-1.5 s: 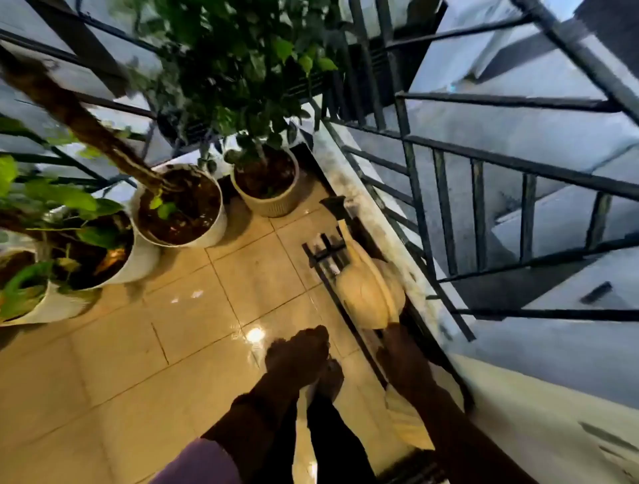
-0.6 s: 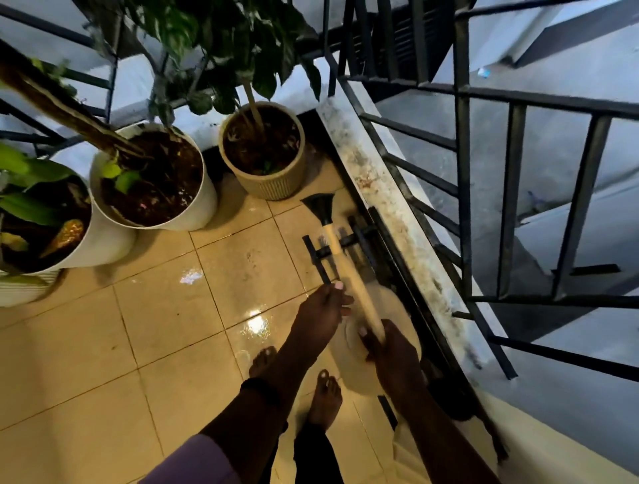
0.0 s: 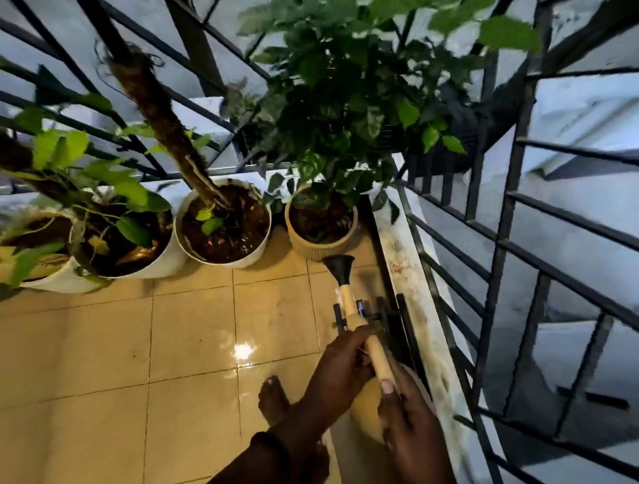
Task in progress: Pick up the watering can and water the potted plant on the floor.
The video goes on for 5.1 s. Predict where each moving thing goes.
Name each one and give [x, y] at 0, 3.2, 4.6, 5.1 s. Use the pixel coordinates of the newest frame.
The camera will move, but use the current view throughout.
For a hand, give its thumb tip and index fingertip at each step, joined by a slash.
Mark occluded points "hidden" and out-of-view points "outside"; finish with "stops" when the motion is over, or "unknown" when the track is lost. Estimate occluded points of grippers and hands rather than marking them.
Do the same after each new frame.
yellow watering can with black nozzle: [377, 384] [278, 261] [300, 229] [271, 242]
left hand: [373, 361]/[378, 327] [283, 227]/[289, 213] [259, 209]/[245, 203] [228, 219]/[212, 215]
right hand: [382, 384]/[380, 353] [304, 259]/[307, 291] [241, 205]/[225, 192] [204, 218]/[189, 205]

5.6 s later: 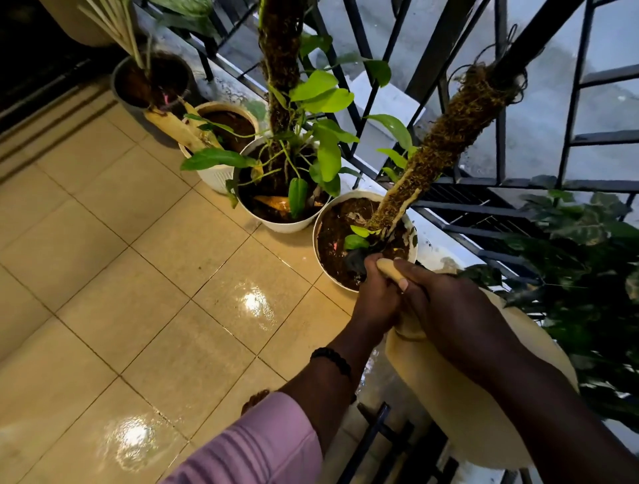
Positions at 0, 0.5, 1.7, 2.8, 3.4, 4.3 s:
yellow watering can with black nozzle: [464, 371] [415, 374] [320, 251] [324, 233] [238, 128] [130, 57]
left hand: [404, 279]/[385, 257] [404, 286]/[386, 256] [313, 160]/[283, 146] [310, 149]/[279, 140] [247, 43]/outside outside
right hand: [405, 276]/[393, 246] [420, 327]/[421, 325] [299, 171]/[293, 133] [298, 153]/[294, 127] [240, 64]/[250, 48] outside

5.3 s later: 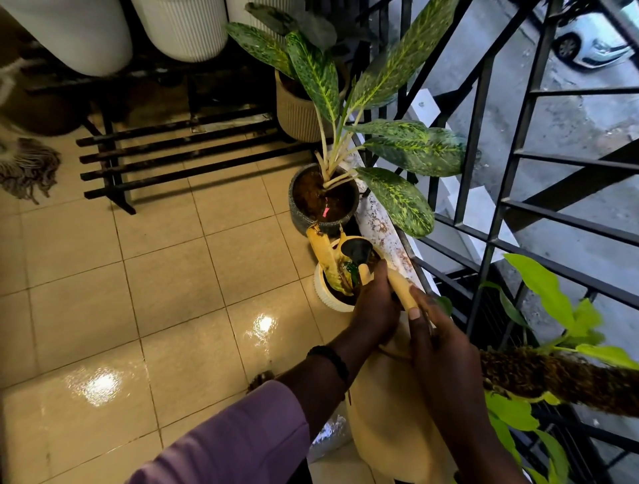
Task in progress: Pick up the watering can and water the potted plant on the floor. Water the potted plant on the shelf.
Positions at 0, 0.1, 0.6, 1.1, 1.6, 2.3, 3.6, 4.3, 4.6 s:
yellow watering can with black nozzle: [397, 389] [397, 387] [369, 314] [350, 242] [349, 212] [348, 199] [305, 119] [313, 36] [315, 36]
left hand: [402, 290]/[383, 257] [402, 291]/[383, 257] [388, 244]/[374, 205] [357, 179]/[340, 149] [337, 153]/[329, 145] [340, 142]/[325, 130] [312, 60]/[304, 41] outside outside
right hand: [414, 312]/[415, 282] [414, 314]/[415, 284] [403, 301]/[411, 269] [370, 192]/[369, 165] [347, 147]/[345, 131] [341, 116]/[338, 105] [317, 48]/[314, 16] outside outside

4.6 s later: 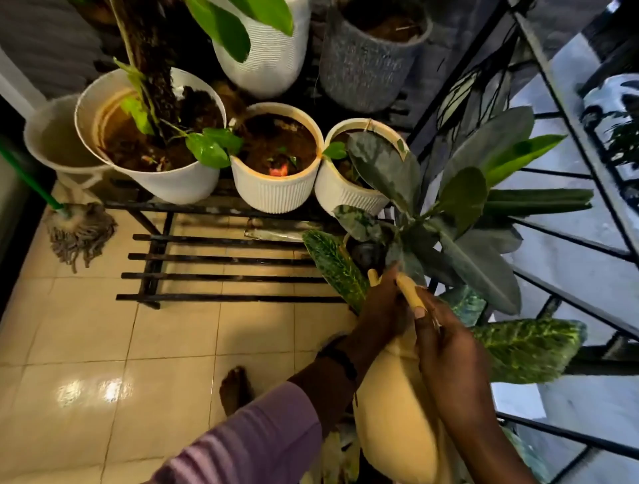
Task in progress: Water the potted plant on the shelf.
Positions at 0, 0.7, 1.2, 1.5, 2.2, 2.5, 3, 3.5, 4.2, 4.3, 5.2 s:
yellow watering can with black nozzle: [401, 399] [372, 359] [373, 347] [371, 310] [444, 180] [477, 166] [467, 154] [456, 152] [451, 143] stops
left hand: [408, 274]/[416, 288] [389, 251]/[403, 266] [392, 252]/[392, 258] [386, 242]/[386, 216] [455, 86]/[449, 61] [462, 70]/[446, 50] [457, 63]/[436, 54] [443, 65]/[425, 64] [435, 69]/[422, 71] [432, 71]/[420, 72] [430, 73]/[414, 83]
right hand: [419, 314]/[419, 285] [390, 273]/[392, 252] [392, 265]/[393, 243] [394, 258]/[399, 230] [503, 69]/[500, 39] [520, 16]/[505, 5] outside outside outside outside/[437, 0] [437, 13]/[429, 22]

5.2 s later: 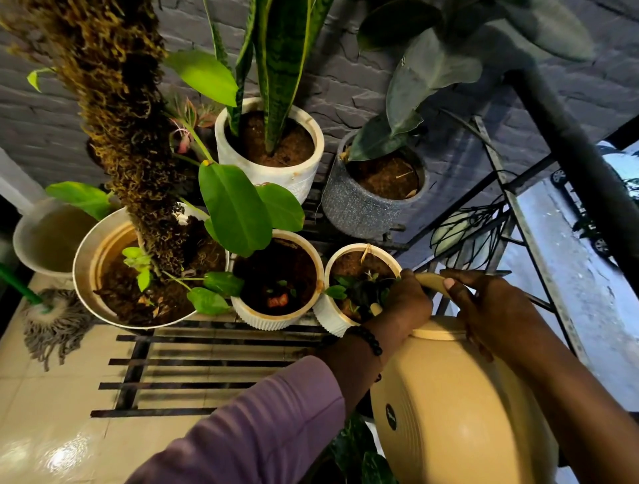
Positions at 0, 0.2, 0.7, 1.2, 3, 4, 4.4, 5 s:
yellow watering can with black nozzle: [459, 394] [459, 395] [459, 393] [490, 315] [562, 211] [478, 199] [466, 191] [453, 148]
left hand: [434, 283]/[417, 275] [433, 287]/[416, 281] [435, 281]/[419, 273] [481, 209]/[474, 170] [474, 133]/[453, 132] [433, 117]/[421, 86] [396, 119]/[385, 90] [362, 93]/[343, 75]
right hand: [446, 280]/[437, 269] [444, 281]/[433, 274] [452, 277]/[440, 267] [549, 233]/[538, 194] [501, 105]/[479, 86] [512, 110]/[493, 78] [462, 94]/[435, 69] [384, 63]/[356, 45]

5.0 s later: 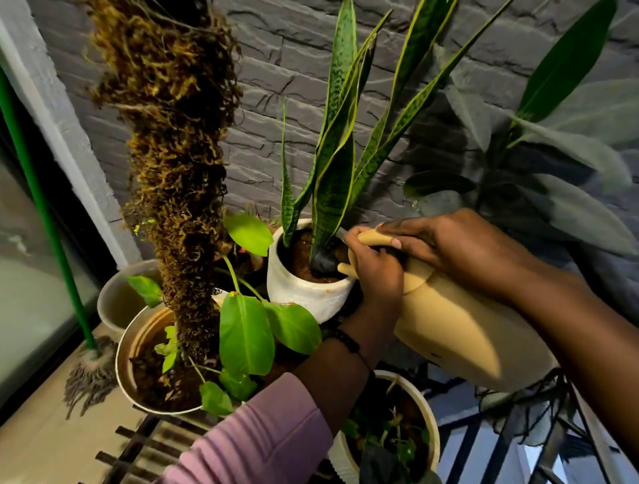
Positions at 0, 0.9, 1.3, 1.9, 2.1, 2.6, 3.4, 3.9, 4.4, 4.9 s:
yellow watering can with black nozzle: [464, 319] [461, 295] [474, 298] [492, 311] [491, 317] [458, 413] outside outside outside outside
left hand: [386, 246]/[370, 232] [378, 240]/[362, 229] [391, 238]/[372, 224] [400, 238]/[384, 222] [401, 239]/[383, 225] [433, 293]/[421, 284] [406, 399]/[394, 390] [372, 429]/[370, 421] [353, 386]/[362, 404] [323, 379]/[336, 390]
right hand: [393, 242]/[373, 223] [382, 236]/[360, 219] [395, 235]/[372, 216] [416, 239]/[389, 215] [418, 243]/[390, 218] [474, 354]/[463, 322] outside/[423, 441] [384, 473]/[366, 441] [375, 437]/[362, 402] [338, 421]/[326, 387]

